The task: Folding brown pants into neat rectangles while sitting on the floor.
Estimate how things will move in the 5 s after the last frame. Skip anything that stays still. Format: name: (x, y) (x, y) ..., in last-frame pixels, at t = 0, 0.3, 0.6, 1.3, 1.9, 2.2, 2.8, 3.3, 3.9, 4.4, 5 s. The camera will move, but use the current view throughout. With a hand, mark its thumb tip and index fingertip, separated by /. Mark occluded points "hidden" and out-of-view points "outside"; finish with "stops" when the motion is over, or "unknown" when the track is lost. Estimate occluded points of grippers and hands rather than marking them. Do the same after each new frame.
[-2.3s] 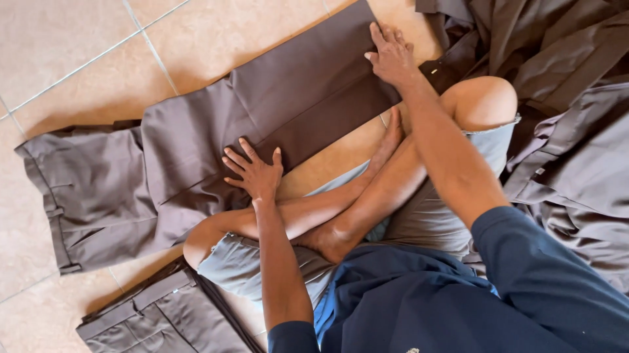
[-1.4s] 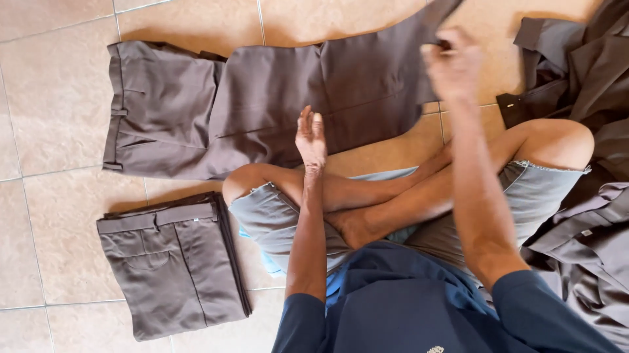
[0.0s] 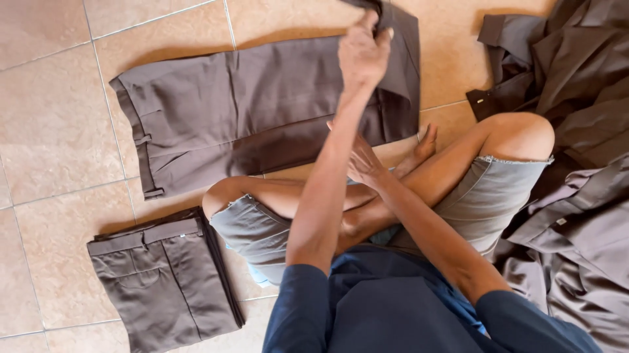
brown pants: (275, 106) (273, 99) (294, 103) (292, 102) (292, 102) (312, 94) (312, 96) (325, 100) (261, 114) (281, 97) (330, 87)
left hand: (384, 35)/(375, 16) (272, 87)/(263, 84) (308, 128)/(295, 126) (300, 123)/(292, 120) (305, 122)/(297, 118) (317, 120)/(307, 114) (319, 121)/(311, 104) (322, 138)/(311, 122) (324, 146)/(333, 140) (329, 141)/(334, 140) (321, 138)/(292, 124)
right hand: (337, 150)/(334, 124) (359, 131)/(365, 134) (424, 124)/(430, 120) (383, 146)/(391, 146) (433, 78)/(443, 76) (444, 80)/(459, 80) (440, 82)/(457, 82) (462, 57)/(470, 54) (208, 97)/(212, 94) (341, 107)/(354, 108) (364, 95)/(379, 68)

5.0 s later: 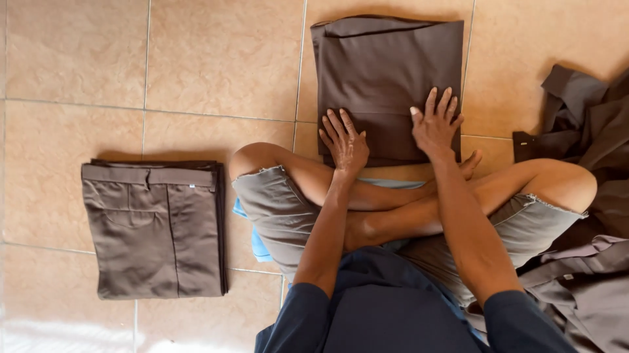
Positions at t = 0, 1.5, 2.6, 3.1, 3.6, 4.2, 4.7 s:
brown pants: (389, 88) (380, 76) (386, 99) (386, 99) (389, 97) (400, 85) (388, 85)
left hand: (361, 136)/(340, 113) (386, 164)/(385, 142) (346, 131)/(330, 133) (348, 127)/(329, 130) (356, 135)/(339, 133) (316, 90)/(303, 82) (315, 126)/(311, 129)
right hand: (417, 107)/(443, 85) (433, 125)/(432, 130) (404, 135)/(405, 142) (404, 137)/(405, 143) (413, 137)/(416, 144) (415, 140)/(426, 147) (478, 90)/(492, 80)

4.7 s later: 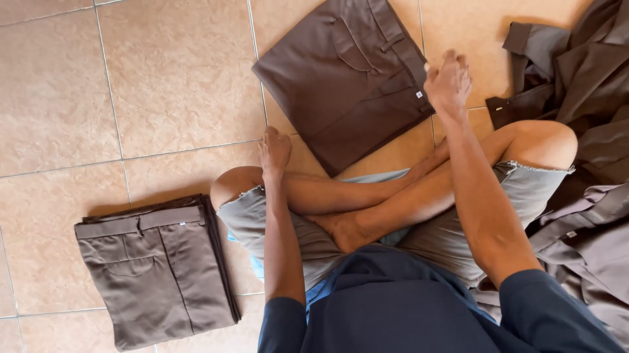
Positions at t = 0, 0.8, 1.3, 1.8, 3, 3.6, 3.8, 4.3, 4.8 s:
brown pants: (346, 83) (356, 81) (371, 79) (355, 84) (327, 91) (326, 90) (330, 93) stops
left hand: (282, 138)/(280, 141) (269, 113)/(255, 111) (298, 121)/(292, 128) (269, 117)/(256, 124) (292, 130)/(278, 117) (304, 130)/(279, 115) (307, 134)/(280, 115) (302, 135)/(277, 117) (270, 134)/(263, 118)
right hand: (434, 72)/(445, 59) (419, 91)/(434, 88) (424, 115)/(437, 112) (426, 116)/(432, 120) (398, 122)/(415, 123) (397, 109)/(408, 103) (394, 120)/(407, 114) (372, 113)/(383, 90) (385, 112)/(397, 107)

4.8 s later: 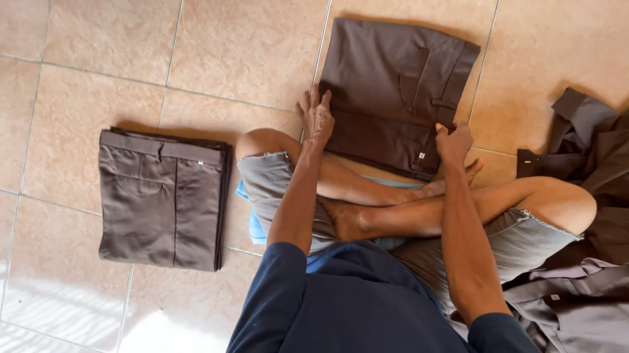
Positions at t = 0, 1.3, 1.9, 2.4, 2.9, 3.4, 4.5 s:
left hand: (326, 110)/(326, 92) (337, 102)/(324, 92) (338, 102)/(316, 84) (348, 109)/(339, 86) (349, 109)/(341, 85) (339, 99)/(323, 82) (338, 98)/(332, 94)
right hand: (438, 127)/(451, 127) (442, 122)/(456, 122) (441, 122)/(458, 119) (442, 125)/(453, 121) (439, 124)/(450, 123) (445, 122)/(456, 125) (446, 113)/(455, 103)

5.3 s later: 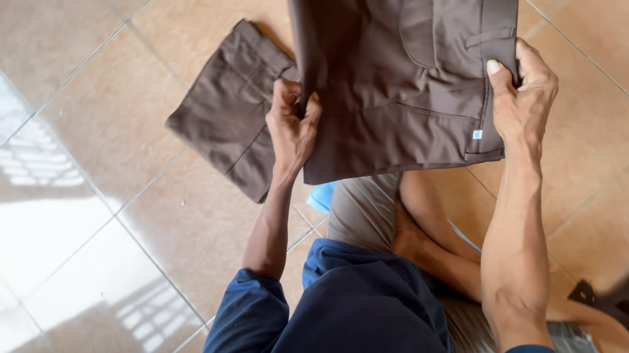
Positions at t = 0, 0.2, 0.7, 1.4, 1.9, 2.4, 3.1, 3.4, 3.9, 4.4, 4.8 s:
brown pants: (403, 78) (342, 77) (218, 117) (235, 119) (248, 123) stops
left hand: (313, 98)/(307, 97) (238, 125)/(227, 131) (155, 176)/(147, 186) (197, 161)/(195, 168) (236, 114)/(206, 107) (415, 104)/(407, 82) outside outside outside outside outside
right hand: (496, 69)/(499, 43) (416, 41)/(412, 17) (250, 55)/(238, 29) (271, 99)/(265, 79) (308, 74)/(320, 50) (496, 149)/(530, 141) outside outside outside outside outside

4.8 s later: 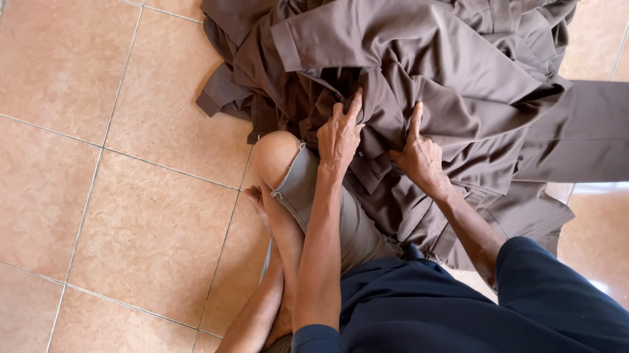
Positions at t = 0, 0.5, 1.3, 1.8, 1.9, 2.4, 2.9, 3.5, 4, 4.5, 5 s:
brown pants: (432, 103) (415, 109) (276, 126) (68, 301) outside (160, 299) (162, 295) (171, 307) outside (179, 276) (177, 277)
left hand: (360, 124)/(359, 89) (363, 124)/(369, 117) (251, 167)/(239, 158) outside outside (185, 342)/outside (214, 317)/(181, 352) (220, 323)/(186, 337) (221, 302)/(193, 314) (228, 321)/(225, 322) (208, 298)/(181, 306)
right hand: (392, 155)/(422, 107) (384, 156)/(410, 110) (253, 149)/(267, 130) (80, 285)/(34, 276) (50, 342)/outside (201, 294)/(154, 296) (212, 204)/(205, 195) (229, 274)/(216, 259) (166, 342)/(141, 332) (153, 281)/(163, 255) (205, 264)/(206, 236)

